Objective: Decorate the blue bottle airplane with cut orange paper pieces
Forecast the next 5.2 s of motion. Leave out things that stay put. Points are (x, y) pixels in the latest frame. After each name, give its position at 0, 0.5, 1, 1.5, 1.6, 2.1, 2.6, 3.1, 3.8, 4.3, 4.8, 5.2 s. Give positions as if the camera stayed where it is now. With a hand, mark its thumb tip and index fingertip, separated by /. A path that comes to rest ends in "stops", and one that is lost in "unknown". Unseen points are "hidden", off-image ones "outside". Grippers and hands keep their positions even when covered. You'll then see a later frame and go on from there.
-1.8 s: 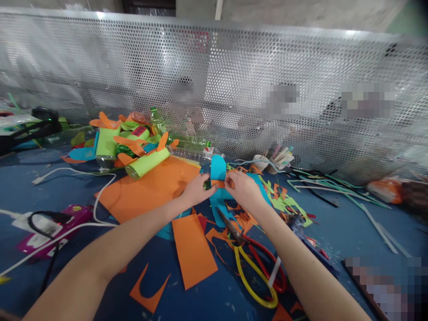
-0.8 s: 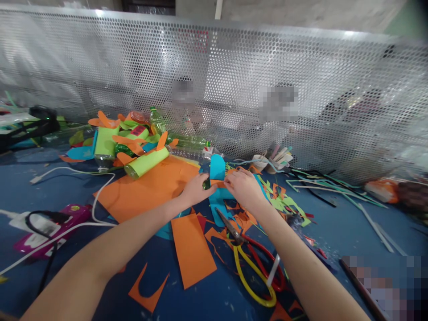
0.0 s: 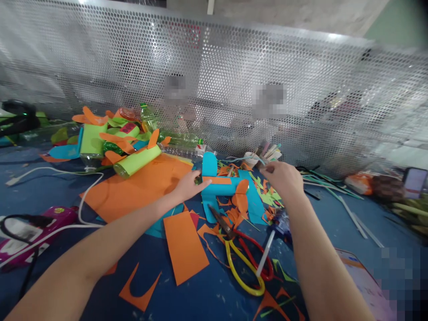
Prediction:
blue bottle airplane: (221, 187) (217, 189) (218, 186) (214, 173) (213, 172) (211, 164) (209, 163) (212, 168) (212, 176) (210, 171) (209, 173) (216, 175)
scissors with yellow and red handles: (239, 248) (239, 248) (239, 248) (239, 248) (239, 248) (236, 245) (241, 238) (245, 234) stops
left hand: (211, 181)/(204, 178) (210, 183)/(205, 180) (204, 179)/(205, 175) (198, 166)/(196, 163) (197, 165)/(196, 163) (193, 161)/(195, 162) (190, 157)/(192, 164) (195, 161)/(197, 167) (198, 166)/(196, 164) (195, 163)/(194, 164) (196, 165)/(195, 163) (200, 173)/(199, 166)
right hand: (260, 167)/(265, 170) (217, 183)/(214, 181) (231, 178)/(228, 175) (238, 204)/(242, 202) (235, 235)/(244, 228) (237, 246)/(245, 246) (245, 241)/(247, 239) (253, 241)/(261, 239) (252, 205)/(250, 205) (235, 183)/(237, 182) (241, 189)/(239, 188) (248, 205)/(246, 207)

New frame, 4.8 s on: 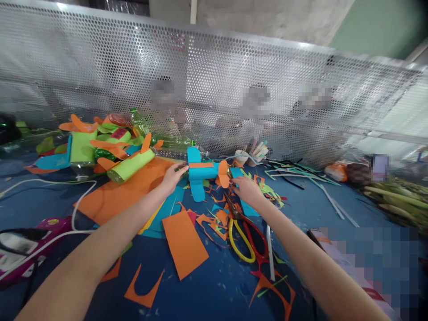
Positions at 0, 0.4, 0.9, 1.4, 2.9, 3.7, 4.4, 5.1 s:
small orange paper rectangle: (185, 243) (185, 243) (185, 243) (185, 243) (193, 242) (194, 246) stops
left hand: (190, 166)/(189, 164) (195, 173)/(193, 167) (189, 171)/(189, 163) (191, 166)/(194, 165) (182, 259)/(185, 252) (185, 254)/(190, 243) (186, 249)/(187, 236) (187, 254)/(191, 254)
right hand: (233, 185)/(232, 185) (241, 199)/(239, 201) (259, 197)/(257, 199) (204, 277)/(187, 261) (210, 259)/(207, 254) (216, 254)/(212, 249) (212, 246)/(215, 249) (213, 246)/(214, 251)

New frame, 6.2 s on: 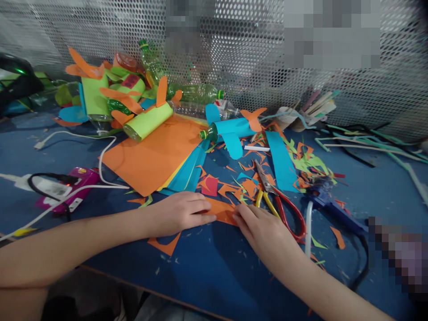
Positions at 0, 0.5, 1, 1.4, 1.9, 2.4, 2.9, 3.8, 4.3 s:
left hand: (206, 221)/(216, 218) (202, 227)/(219, 220) (202, 227)/(217, 221) (201, 226)/(217, 221) (201, 216)/(222, 210) (203, 214)/(219, 203) (202, 209)/(213, 190) (204, 216)/(212, 213) (203, 215)/(210, 212)
right hand: (237, 214)/(237, 217) (235, 215)/(236, 218) (234, 248)/(229, 247) (228, 238)/(220, 227) (233, 222)/(234, 224) (233, 221)/(232, 213) (237, 214)/(236, 208) (236, 218)/(230, 201) (237, 216)/(237, 216)

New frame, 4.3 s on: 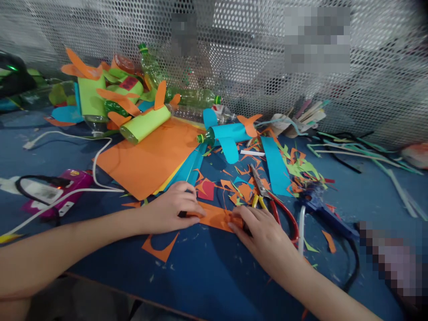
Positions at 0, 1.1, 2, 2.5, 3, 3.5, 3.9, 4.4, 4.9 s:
small orange paper rectangle: (214, 217) (215, 217) (211, 216) (212, 217) (211, 233) (241, 195) (268, 177) (259, 192) (258, 188)
left hand: (200, 220)/(206, 217) (199, 225)/(209, 225) (190, 224)/(198, 229) (184, 216)/(185, 227) (196, 230)/(208, 210) (228, 174)/(225, 170) (272, 158)/(266, 149) (267, 176)/(265, 169) (258, 178)/(259, 180)
right hand: (233, 221)/(233, 220) (242, 209)/(241, 183) (234, 239)/(232, 242) (247, 241)/(250, 252) (223, 252)/(227, 233) (260, 212)/(263, 213) (289, 180)/(285, 185) (272, 185)/(273, 186) (272, 179)/(268, 181)

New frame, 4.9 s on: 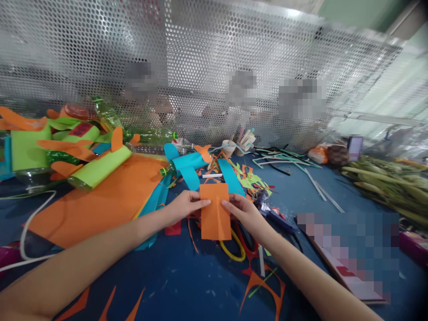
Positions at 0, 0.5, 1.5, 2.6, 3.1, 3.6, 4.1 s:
small orange paper rectangle: (215, 211) (215, 220) (217, 212) hidden (211, 177) (202, 148) (207, 157)
scissors with yellow and red handles: (236, 235) (236, 235) (236, 235) (233, 218) (246, 192) (237, 212) (235, 214)
left hand: (212, 203)/(216, 203) (214, 208)/(215, 215) (212, 200)/(210, 212) unknown
right hand: (223, 201)/(224, 202) (228, 196)/(227, 205) (228, 198)/(229, 200) (230, 217)/(242, 228) (231, 202)/(230, 197) (241, 204)/(228, 219) (234, 211)/(231, 231)

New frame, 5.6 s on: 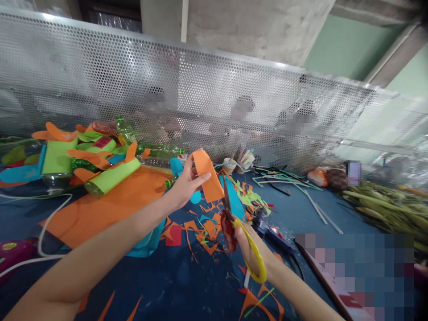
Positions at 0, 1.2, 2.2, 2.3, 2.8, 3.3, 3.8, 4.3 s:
small orange paper rectangle: (208, 176) (211, 175) (210, 175) (211, 177) (217, 185) stops
left hand: (211, 174)/(200, 150) (211, 174)/(213, 166) (211, 175)/(214, 168) (212, 177)/(215, 169) (219, 186)/(222, 178) (221, 186)/(223, 180) (220, 186)/(222, 180) (216, 176)/(221, 175)

